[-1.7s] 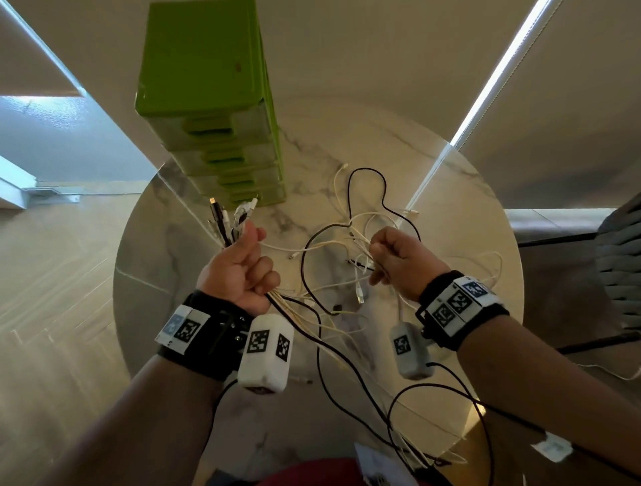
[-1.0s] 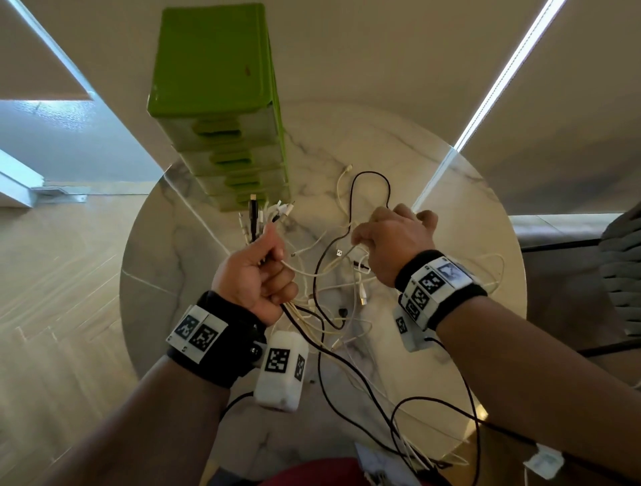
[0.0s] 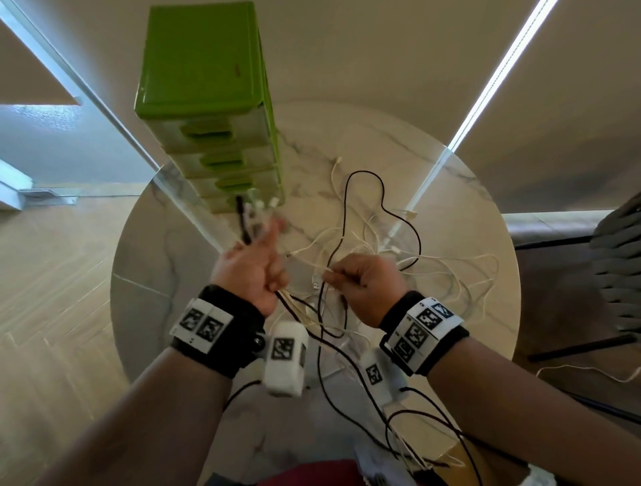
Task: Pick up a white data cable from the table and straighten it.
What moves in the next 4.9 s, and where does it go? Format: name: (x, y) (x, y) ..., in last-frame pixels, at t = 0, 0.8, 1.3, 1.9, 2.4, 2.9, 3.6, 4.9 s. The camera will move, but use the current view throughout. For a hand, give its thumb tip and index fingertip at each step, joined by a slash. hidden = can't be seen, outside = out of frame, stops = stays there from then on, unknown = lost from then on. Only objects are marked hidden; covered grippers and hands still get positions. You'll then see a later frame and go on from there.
bundle of black and white cables: (260, 261) (287, 276) (279, 279) (377, 276) (360, 272) (420, 308) (509, 327) (453, 285)
white data cable: (322, 268) (315, 260) (314, 264) (411, 262) (453, 228) (476, 354) (541, 391) (512, 356)
left hand: (273, 223)/(284, 229) (309, 238)/(317, 253) (301, 241)/(311, 249) (415, 238)/(419, 262) (378, 212)/(401, 216) (452, 271)/(404, 280) (557, 303)/(478, 294) (497, 236)/(435, 245)
right hand: (324, 272)/(328, 286) (315, 269)/(314, 272) (319, 276)/(319, 281) (391, 263)/(408, 263) (468, 257)/(455, 279) (486, 325)/(474, 328) (511, 365)/(473, 312) (502, 352)/(500, 348)

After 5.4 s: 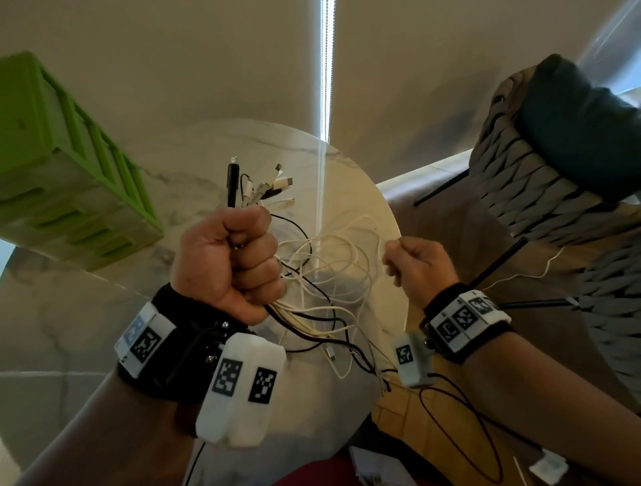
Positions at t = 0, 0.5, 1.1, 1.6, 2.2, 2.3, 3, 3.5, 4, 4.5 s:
bundle of black and white cables: (255, 266) (319, 256) (333, 259) (318, 255) (301, 251) (290, 250) (139, 294) (114, 322) (133, 323) (149, 310)
white data cable: (371, 281) (422, 293) hidden hidden hidden hidden hidden hidden hidden hidden
white data cable: hidden hidden hidden hidden hidden hidden hidden (308, 285) (303, 274) (260, 259)
left hand: (264, 213)/(233, 238) (341, 200)/(307, 220) (354, 202)/(321, 224) (314, 192)/(294, 226) (291, 186)/(269, 222) (277, 190)/(261, 222) (118, 216)/(92, 261) (95, 255)/(70, 297) (117, 259)/(89, 301) (144, 245)/(125, 278)
right hand: (386, 244)/(387, 270) (432, 315)/(433, 333) (367, 282)/(368, 298) (370, 313)/(394, 332) (374, 295)/(392, 313) (376, 280)/(394, 301) (325, 327)/(325, 328) (319, 310)/(321, 310) (312, 285)/(317, 290) (277, 268)/(289, 272)

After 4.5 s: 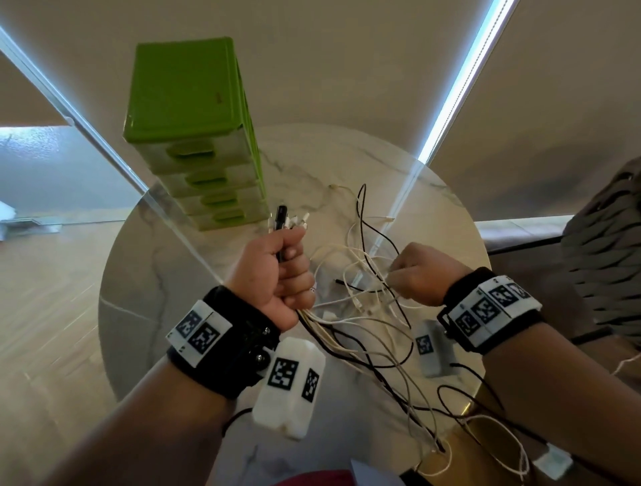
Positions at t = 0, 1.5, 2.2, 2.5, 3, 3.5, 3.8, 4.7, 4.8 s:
bundle of black and white cables: (292, 289) (240, 276) (225, 265) (292, 282) (287, 282) (213, 261) (270, 277) (263, 266) (269, 265)
white data cable: (381, 271) (275, 228) (297, 249) (312, 248) (305, 239) (299, 239) (309, 241) (292, 235) (298, 233)
left hand: (302, 229)/(284, 254) (258, 238)/(257, 248) (240, 212)/(237, 230) (304, 238)/(299, 250) (303, 234)/(297, 253) (206, 208)/(217, 222) (267, 229)/(297, 240) (272, 223)/(278, 235) (279, 222)/(285, 233)
right hand: (392, 284)/(409, 292) (283, 231)/(290, 240) (312, 255)/(316, 270) (315, 252)/(313, 261) (307, 242)/(316, 254) (343, 261)/(337, 263) (313, 254)/(314, 259) (318, 269)/(297, 267) (321, 259)/(298, 264)

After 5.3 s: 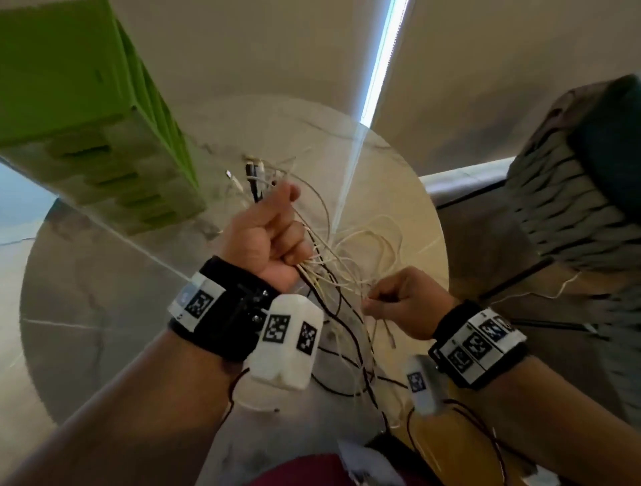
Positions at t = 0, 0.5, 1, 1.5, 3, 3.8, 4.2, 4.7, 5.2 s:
bundle of black and white cables: (282, 240) (433, 276) (450, 271) (427, 268) (447, 281) (339, 247) (282, 257) (268, 269) (204, 307)
white data cable: (335, 256) (489, 259) (498, 263) (468, 295) (470, 317) hidden hidden hidden hidden
white data cable: hidden hidden hidden hidden hidden hidden (353, 321) (353, 321) (336, 318)
left hand: (287, 187)/(298, 196) (472, 243)/(469, 251) (492, 238)/(477, 243) (449, 225)/(462, 239) (467, 233)/(448, 258) (317, 158)/(321, 216) (256, 171)/(251, 228) (228, 193)/(225, 241) (185, 228)/(166, 277)
right hand: (354, 301)/(364, 312) (458, 282)/(460, 276) (468, 303)/(483, 270) (484, 349)/(485, 341) (466, 312)/(462, 302) (382, 301)/(415, 319) (377, 324)/(404, 344) (349, 332)/(380, 347) (338, 324)/(341, 316)

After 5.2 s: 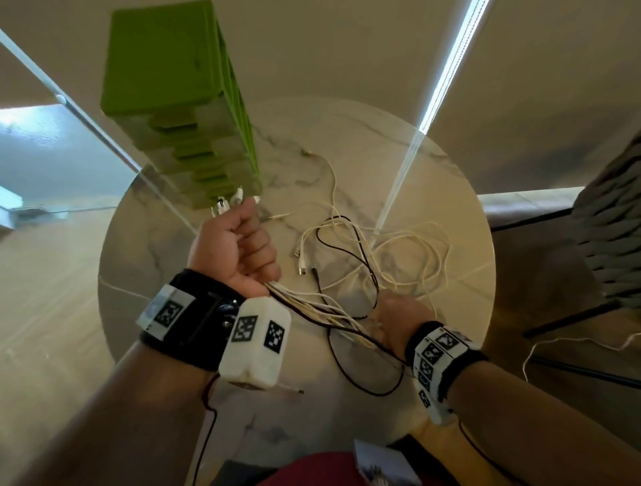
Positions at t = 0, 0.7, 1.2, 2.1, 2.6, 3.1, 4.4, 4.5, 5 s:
bundle of black and white cables: (260, 273) (280, 264) (277, 261) (234, 259) (257, 259) (275, 254) (282, 247) (267, 247) (234, 245)
white data cable: (373, 316) (318, 216) (293, 227) (314, 228) (295, 241) (301, 231) (305, 217) (304, 218) (305, 207)
left hand: (256, 200)/(235, 239) (300, 218)/(298, 229) (267, 202)/(283, 236) (235, 211)/(229, 226) (267, 219)/(258, 234) (298, 213)/(288, 229) (306, 215)/(305, 214) (284, 209)/(286, 214) (242, 196)/(242, 209)
right hand: (373, 323)/(378, 315) (318, 215)/(323, 236) (280, 244)/(302, 248) (341, 227)/(344, 246) (304, 249)/(316, 260) (306, 235)/(311, 243) (304, 225)/(303, 233) (307, 225)/(308, 233) (337, 226)/(328, 237)

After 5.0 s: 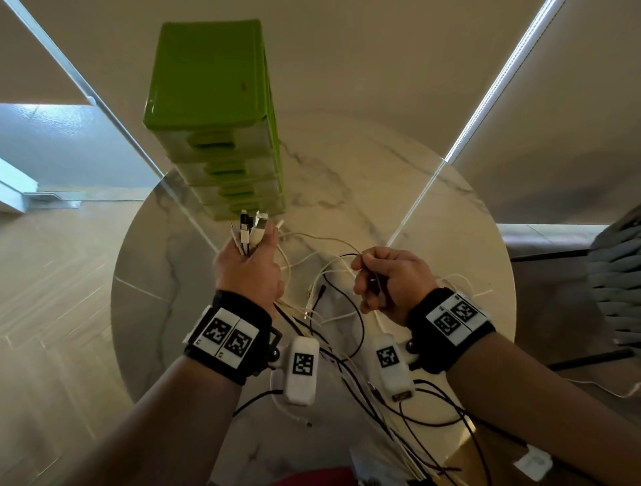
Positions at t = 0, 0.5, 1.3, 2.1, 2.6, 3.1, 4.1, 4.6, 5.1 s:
bundle of black and white cables: (260, 273) (378, 300) (531, 371) (554, 365) (544, 344) (494, 321) (448, 316) (404, 313) (395, 309)
white data cable: (335, 240) (423, 295) (570, 363) (579, 380) hidden hidden hidden hidden hidden
left hand: (273, 223)/(272, 237) (415, 266)/(385, 286) (567, 332)/(580, 358) (598, 349)/(542, 344) (581, 304)/(537, 326) (548, 269)/(514, 300) (467, 293)/(455, 309) (407, 311)/(416, 318) (424, 316)/(417, 318)
right hand: (364, 259)/(354, 271) (426, 306)/(421, 315) (556, 359)/(554, 355) (591, 377)/(582, 340) (570, 383)/(544, 352) (496, 389)/(519, 416) (490, 239)/(474, 220) (389, 263)/(375, 275) (374, 251)/(395, 266)

